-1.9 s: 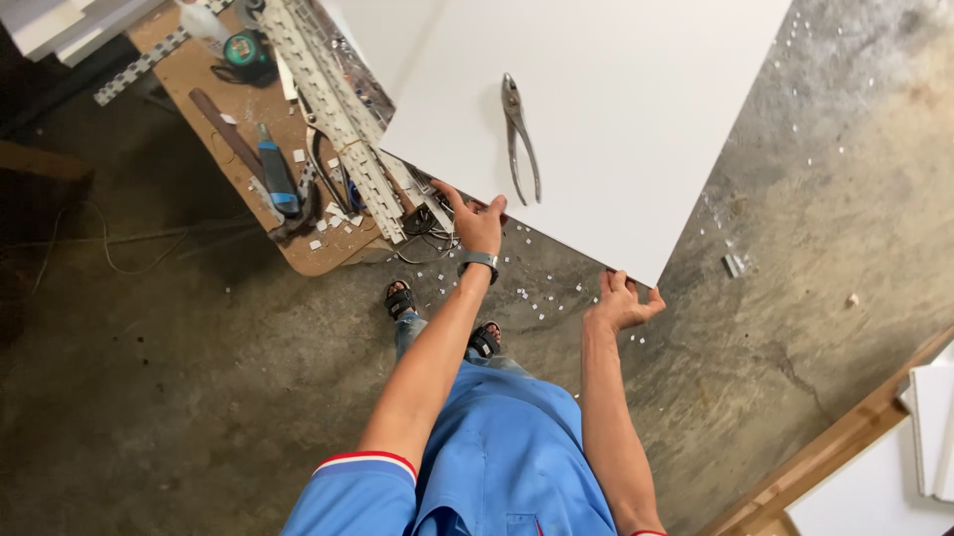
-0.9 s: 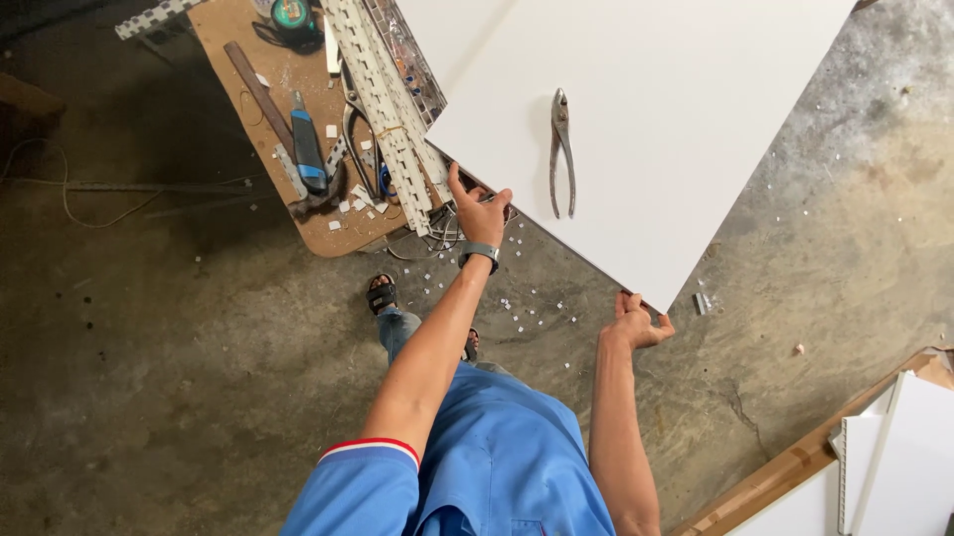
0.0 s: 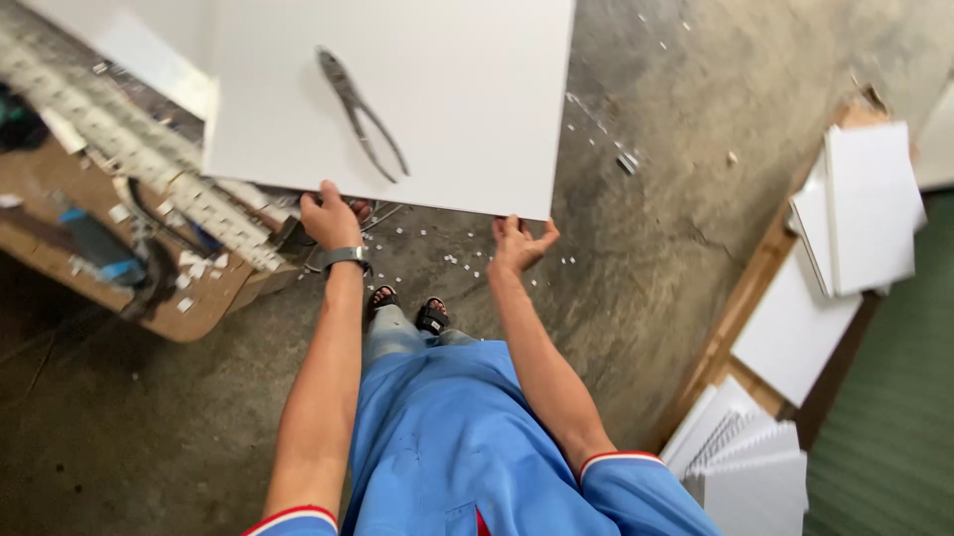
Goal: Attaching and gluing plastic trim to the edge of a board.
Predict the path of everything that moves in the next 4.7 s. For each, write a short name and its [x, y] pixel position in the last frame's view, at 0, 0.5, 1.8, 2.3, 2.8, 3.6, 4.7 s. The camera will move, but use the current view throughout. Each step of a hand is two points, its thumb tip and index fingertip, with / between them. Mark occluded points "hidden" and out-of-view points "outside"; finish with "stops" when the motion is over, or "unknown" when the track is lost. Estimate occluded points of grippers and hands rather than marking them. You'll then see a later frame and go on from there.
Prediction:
small translucent glue bottle: outside outside outside outside outside [468, 39] [495, 48]
notched white plastic trim strip: [376, 201] [384, 206] [427, 205] [446, 210] [400, 222] [387, 216] [390, 212]
left hand: [333, 179]/[328, 183] [448, 204]/[461, 209] [355, 179]/[303, 188] [378, 194]/[350, 200] [387, 213]/[361, 215] [322, 194]/[306, 206] [357, 207]/[364, 205]
right hand: [512, 215]/[547, 215] [523, 218]/[556, 216] [482, 214]/[469, 165] [301, 194]/[280, 142] [61, 160]/[19, 104] [455, 60]/[473, 15] [486, 80]/[498, 39]

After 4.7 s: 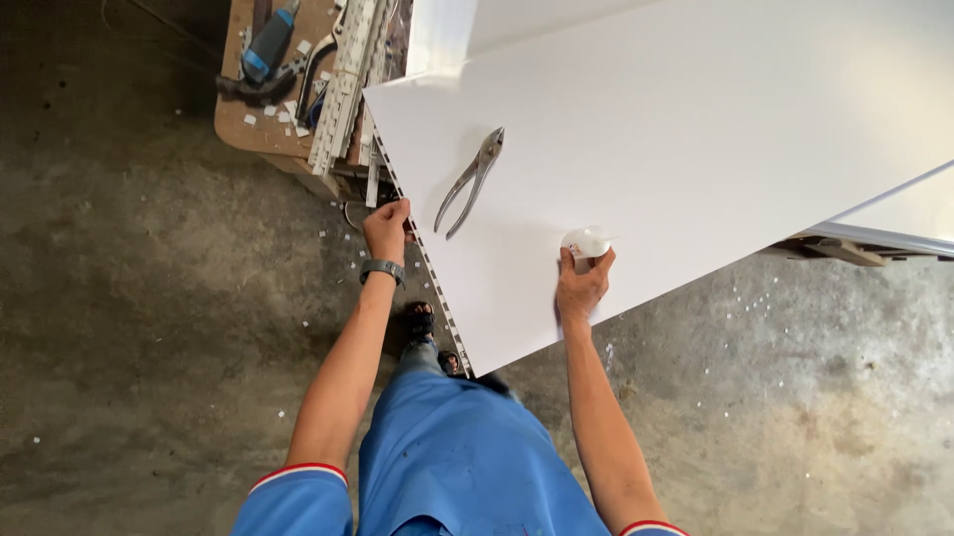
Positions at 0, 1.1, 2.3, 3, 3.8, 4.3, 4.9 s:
small translucent glue bottle: [586, 246] [479, 210] [587, 243] stops
notched white plastic trim strip: [416, 234] [407, 249] [450, 261] [458, 261] [458, 273] [454, 272] [465, 271]
left hand: [405, 205]/[410, 210] [423, 275]/[397, 258] [421, 182]/[416, 164] [419, 179]/[415, 167] [425, 186]/[422, 176] [483, 322]/[474, 309] [496, 328]/[462, 286]
right hand: [561, 253]/[595, 245] [465, 229]/[491, 197] [551, 409]/[586, 406] [516, 408]/[524, 397] [521, 412]/[523, 412] [520, 414]/[523, 414] [584, 415]/[603, 414]

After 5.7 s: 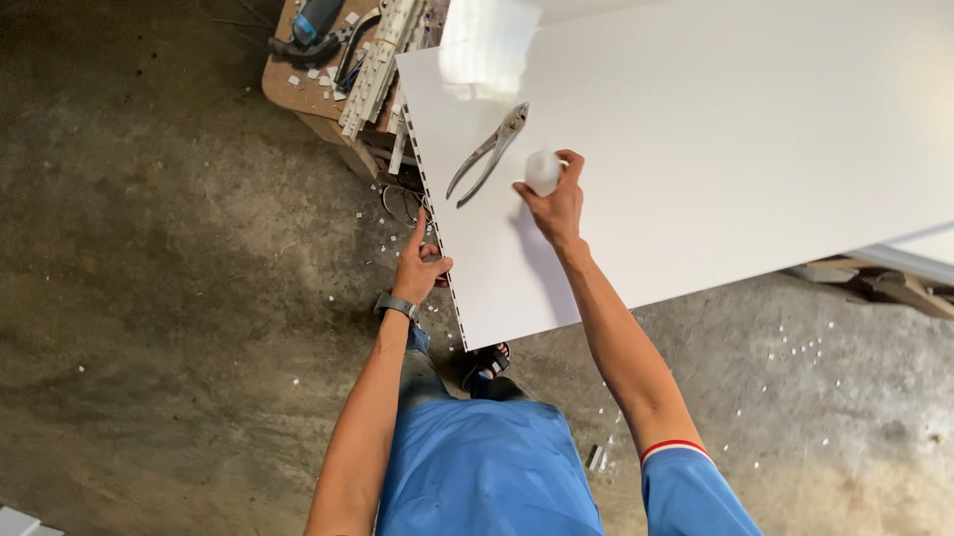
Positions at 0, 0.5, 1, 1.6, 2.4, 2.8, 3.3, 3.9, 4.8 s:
small translucent glue bottle: [543, 171] [477, 138] [467, 134] [463, 132] [473, 147] [472, 145] [482, 162] [486, 166] [486, 175]
right hand: [515, 183]/[557, 155] [459, 154]/[487, 121] [452, 156]/[475, 120] [449, 155]/[470, 118] [458, 168]/[480, 133] [458, 166]/[479, 132] [466, 181]/[488, 148] [467, 187]/[491, 149] [471, 195]/[492, 161]

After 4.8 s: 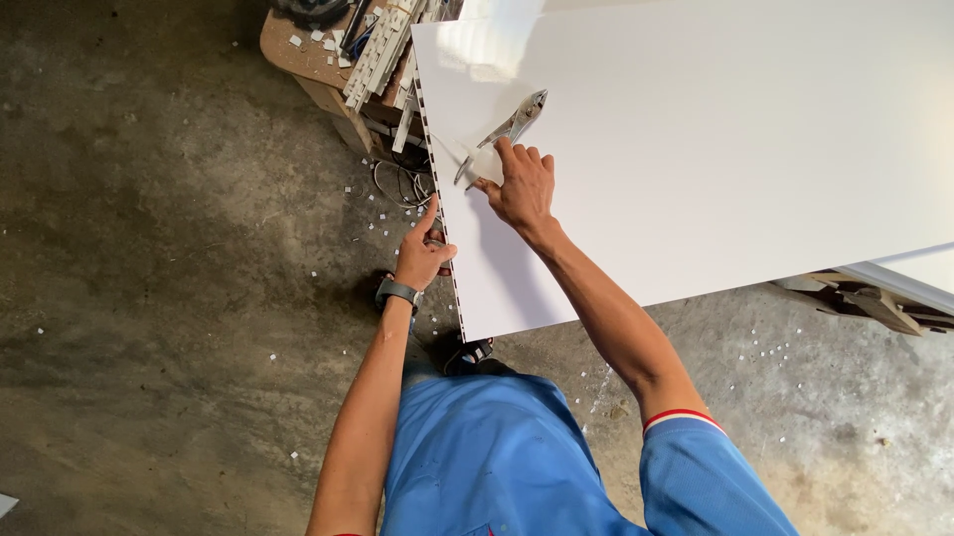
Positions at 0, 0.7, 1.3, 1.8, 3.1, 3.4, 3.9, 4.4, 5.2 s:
small translucent glue bottle: [487, 165] [493, 178] [492, 183] [492, 185] [494, 195] [494, 194] [502, 214] [498, 212] [503, 229]
right hand: [472, 185]/[496, 151] [475, 197]/[500, 162] [478, 202]/[500, 167] [476, 203]/[500, 168] [482, 215]/[502, 182] [482, 215]/[502, 184] [485, 232]/[508, 199] [483, 232]/[503, 198] [487, 246]/[509, 215]

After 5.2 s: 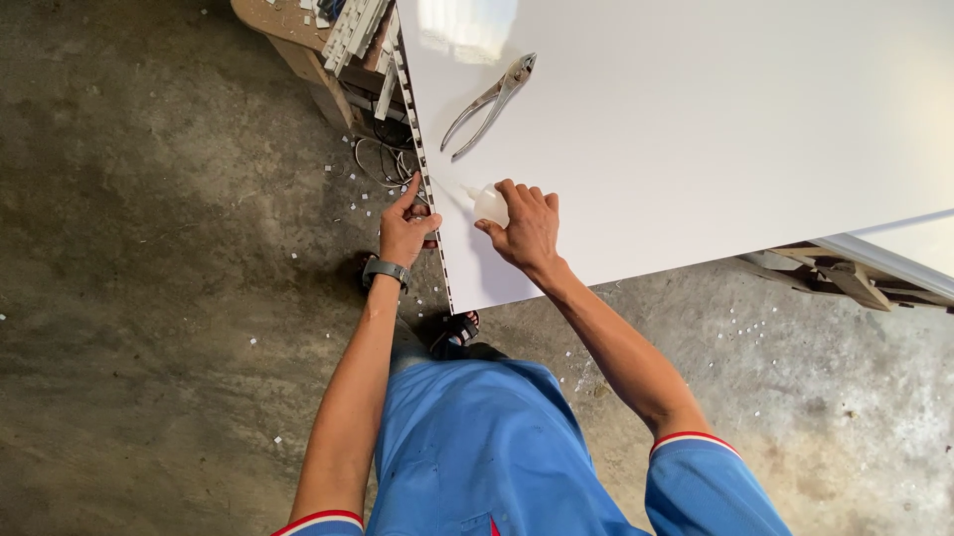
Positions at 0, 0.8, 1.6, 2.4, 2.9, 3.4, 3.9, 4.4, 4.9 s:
small translucent glue bottle: [492, 207] [491, 207] [494, 222] [499, 228] [498, 230] stops
notched white plastic trim strip: [422, 158] [420, 156] [420, 155] [417, 152] [420, 150] [420, 150] [418, 149] [419, 138] [420, 140]
left hand: [439, 219]/[417, 173] [438, 218]/[417, 172] [438, 217]/[416, 171] [434, 213]/[417, 166] [431, 213]/[417, 166] [431, 214]/[418, 166] [429, 213]/[416, 164] [422, 196]/[416, 152] [432, 187]/[418, 152]
right hand: [476, 225]/[498, 192] [476, 225]/[495, 190] [479, 242]/[498, 209] [483, 248]/[505, 213] [483, 250]/[503, 216] stops

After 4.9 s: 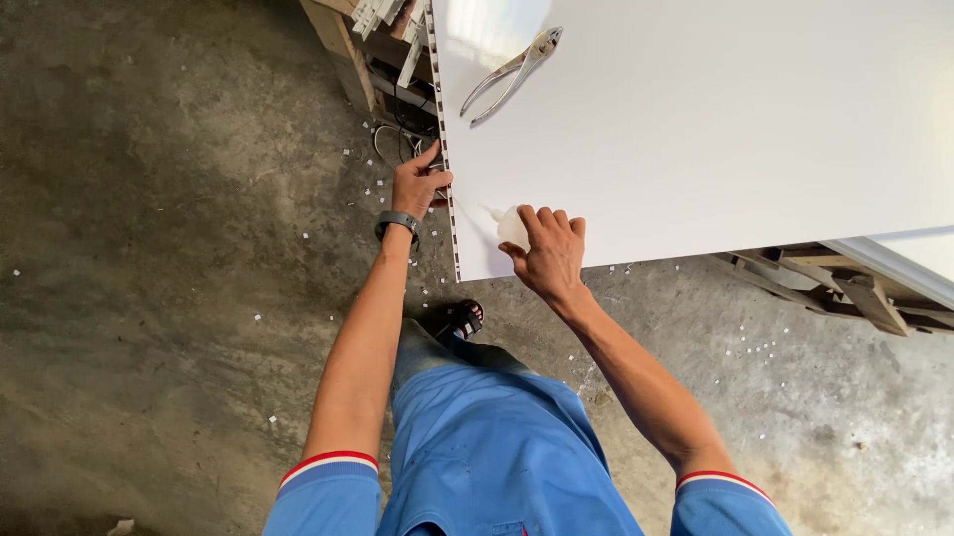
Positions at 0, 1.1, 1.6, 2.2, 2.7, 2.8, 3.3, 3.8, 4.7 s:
small translucent glue bottle: [513, 228] [510, 235] [509, 234] [508, 239] [506, 239] [507, 241] [508, 252] [510, 255] [510, 264]
notched white plastic trim strip: [443, 127] [438, 116] [440, 115] [438, 105] [437, 104] [437, 102] [436, 99] stops
left hand: [451, 175]/[440, 139] [444, 162]/[435, 125] [447, 163]/[437, 127] [445, 152]/[435, 117] [444, 150]/[434, 116] [444, 149]/[433, 115] stops
right hand: [501, 247]/[520, 213] [497, 253]/[515, 218] [496, 250]/[515, 217] [493, 257]/[514, 223] [490, 258]/[513, 224] [490, 258]/[515, 224] [494, 269]/[515, 235] [494, 271]/[516, 238] [496, 282]/[516, 252]

